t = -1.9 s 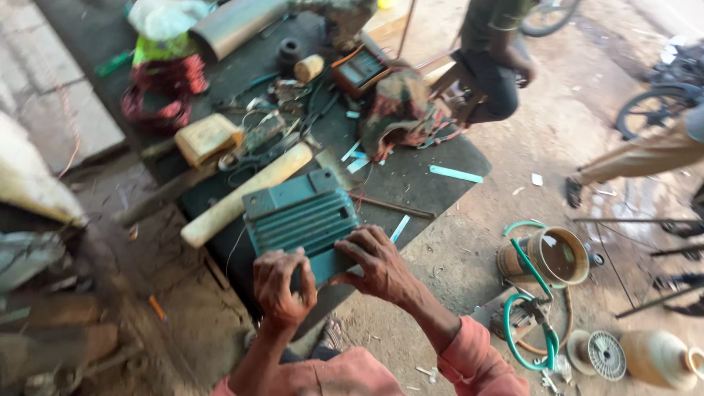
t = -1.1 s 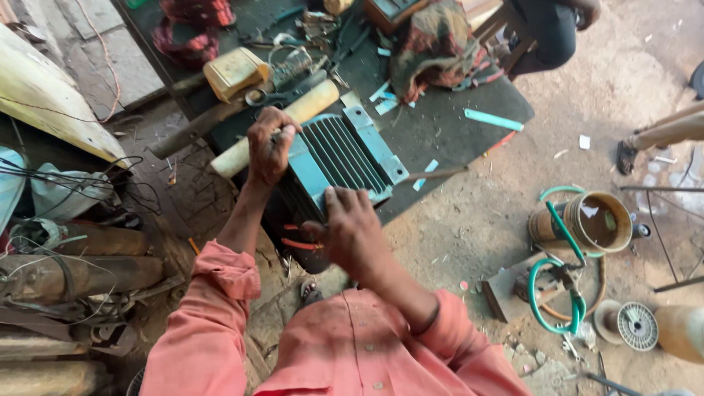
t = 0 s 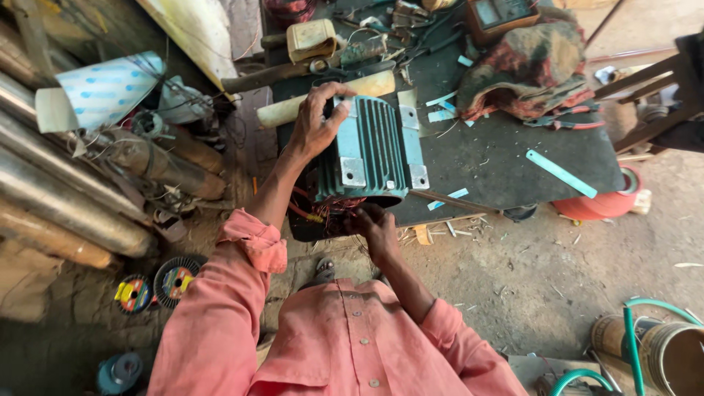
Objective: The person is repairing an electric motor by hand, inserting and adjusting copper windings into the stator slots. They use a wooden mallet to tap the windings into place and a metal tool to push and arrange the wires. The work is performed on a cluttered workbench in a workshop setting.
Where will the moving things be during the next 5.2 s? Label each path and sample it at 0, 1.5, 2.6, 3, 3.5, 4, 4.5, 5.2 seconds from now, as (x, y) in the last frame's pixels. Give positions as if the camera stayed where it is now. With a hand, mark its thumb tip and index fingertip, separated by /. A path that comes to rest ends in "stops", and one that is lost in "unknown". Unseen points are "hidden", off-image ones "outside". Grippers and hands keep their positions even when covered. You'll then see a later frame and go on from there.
left hand: (349, 101)/(352, 91) (377, 152)/(352, 111) (352, 147)/(341, 110) (351, 229)/(348, 216) (354, 221)/(350, 188) (351, 207)/(352, 197) (357, 206)/(355, 196) (364, 202)/(360, 190)
right hand: (358, 210)/(353, 205) (409, 215)/(406, 209) (406, 225)/(400, 214) (346, 220)/(349, 220) (359, 214)/(360, 208) (354, 205)/(358, 207) (359, 206)/(360, 206) (360, 215)/(359, 216)

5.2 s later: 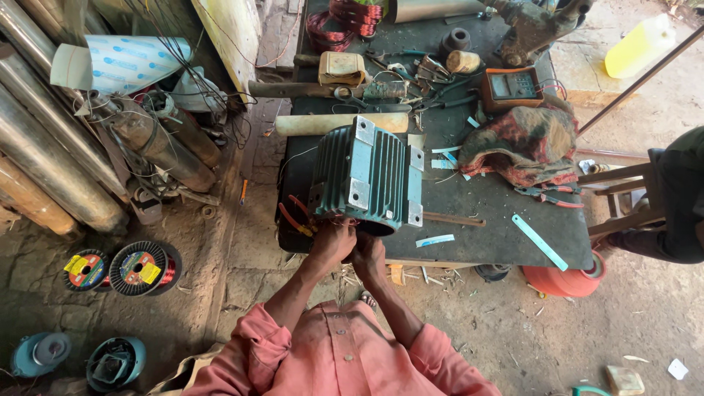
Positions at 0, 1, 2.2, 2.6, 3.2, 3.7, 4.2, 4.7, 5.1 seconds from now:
left hand: (356, 227)/(354, 216) (360, 255)/(360, 255) (387, 350)/(396, 340) (350, 235)/(356, 217) (326, 233)/(330, 237) (313, 238)/(336, 216) (337, 215)/(348, 201) (329, 220)/(342, 202) (336, 221)/(340, 215)
right hand: (350, 239)/(348, 239) (371, 225)/(359, 231) (341, 239)/(332, 243) (343, 229)/(339, 226) (349, 245)/(351, 235) (374, 278)/(371, 250) (347, 221)/(343, 206) (350, 226)/(342, 212) (352, 227)/(343, 215)

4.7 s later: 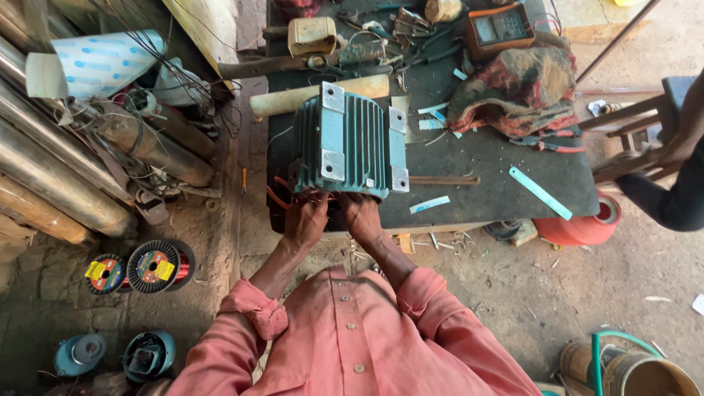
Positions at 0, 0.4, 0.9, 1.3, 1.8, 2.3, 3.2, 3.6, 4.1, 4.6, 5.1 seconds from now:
left hand: (320, 197)/(330, 177) (328, 197)/(331, 191) (322, 203)/(330, 185) (311, 222)/(323, 200) (322, 201)/(277, 193) (325, 192)/(286, 169) (327, 196)/(287, 176) (311, 220)/(289, 200) (300, 241)/(291, 226) (339, 210)/(329, 196) (306, 219)/(323, 195)
right hand: (342, 200)/(332, 187) (345, 201)/(334, 190) (347, 213)/(336, 191) (351, 221)/(339, 200) (354, 217)/(347, 198) (325, 195)/(322, 178) (336, 207)/(323, 191) (329, 222)/(327, 213) (344, 206)/(338, 197) (361, 218)/(352, 192) (348, 215)/(335, 201)

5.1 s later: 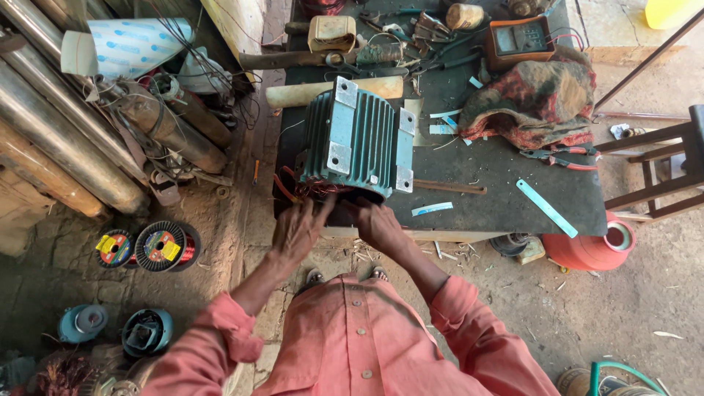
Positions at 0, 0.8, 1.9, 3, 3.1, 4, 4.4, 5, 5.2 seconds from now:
left hand: (310, 212)/(329, 190) (301, 210)/(321, 187) (297, 216)/(324, 189) (324, 205)/(331, 196) (321, 210)/(327, 201) (302, 256)/(314, 239) (337, 247)/(342, 231) (321, 227)/(322, 216) (273, 155)/(271, 149)
right hand: (351, 211)/(340, 196) (356, 203)/(346, 198) (348, 198)/(346, 199) (342, 206)/(336, 190) (338, 208)/(333, 196) (389, 246)/(386, 236) (400, 217)/(401, 210) (360, 190)/(358, 182) (355, 192)/(352, 183)

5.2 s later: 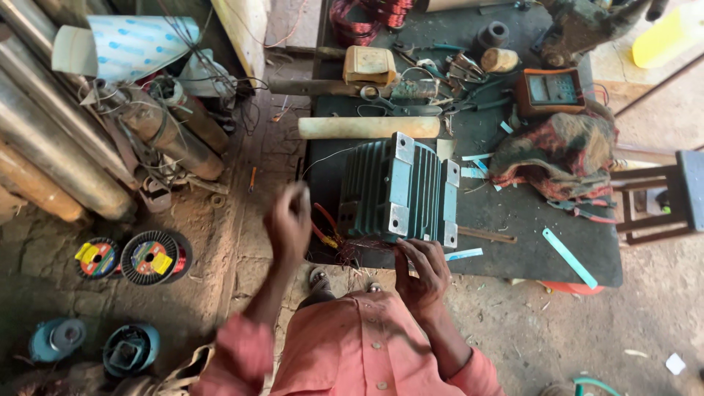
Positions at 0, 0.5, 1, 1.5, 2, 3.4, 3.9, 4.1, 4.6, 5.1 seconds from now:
thin white string: (324, 157) (327, 157) (340, 222) (363, 334) (358, 335) (376, 249) (372, 247) hidden hidden hidden
left hand: (305, 193)/(302, 186) (316, 155)/(308, 156) (309, 322)/(316, 313) (328, 345)/(323, 338) (333, 346)/(324, 343) (376, 258)/(376, 253) (376, 251)/(371, 246) (372, 240)/(377, 253) (358, 242)/(370, 231) (350, 245)/(374, 229)
right hand: (399, 247)/(401, 240) (409, 259)/(414, 251) (380, 339)/(374, 297) (482, 317)/(470, 321) (557, 294)/(555, 317) (401, 261)/(394, 258) (393, 263)/(391, 257) (392, 258)/(389, 253) (383, 229)/(379, 221) (384, 234)/(380, 209)

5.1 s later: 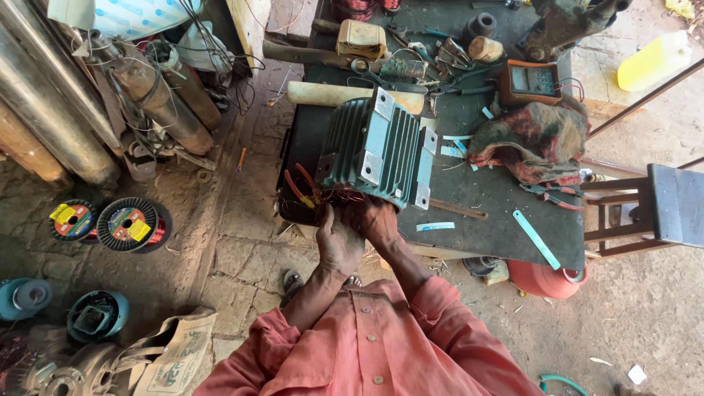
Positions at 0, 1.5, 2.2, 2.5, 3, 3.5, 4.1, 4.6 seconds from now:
left hand: (329, 207)/(354, 195) (329, 202)/(333, 194) (348, 213)/(351, 211) (357, 250)/(357, 251) (340, 211)/(337, 208) (349, 235)/(344, 216) (351, 233)/(352, 209) (348, 232)/(342, 204)
right hand: (365, 206)/(362, 182) (344, 205)/(326, 188) (357, 206)/(354, 202) (374, 220)/(363, 218) (357, 212)/(355, 206) (361, 203)/(361, 197) (363, 198)/(360, 200) (354, 197)/(344, 190)

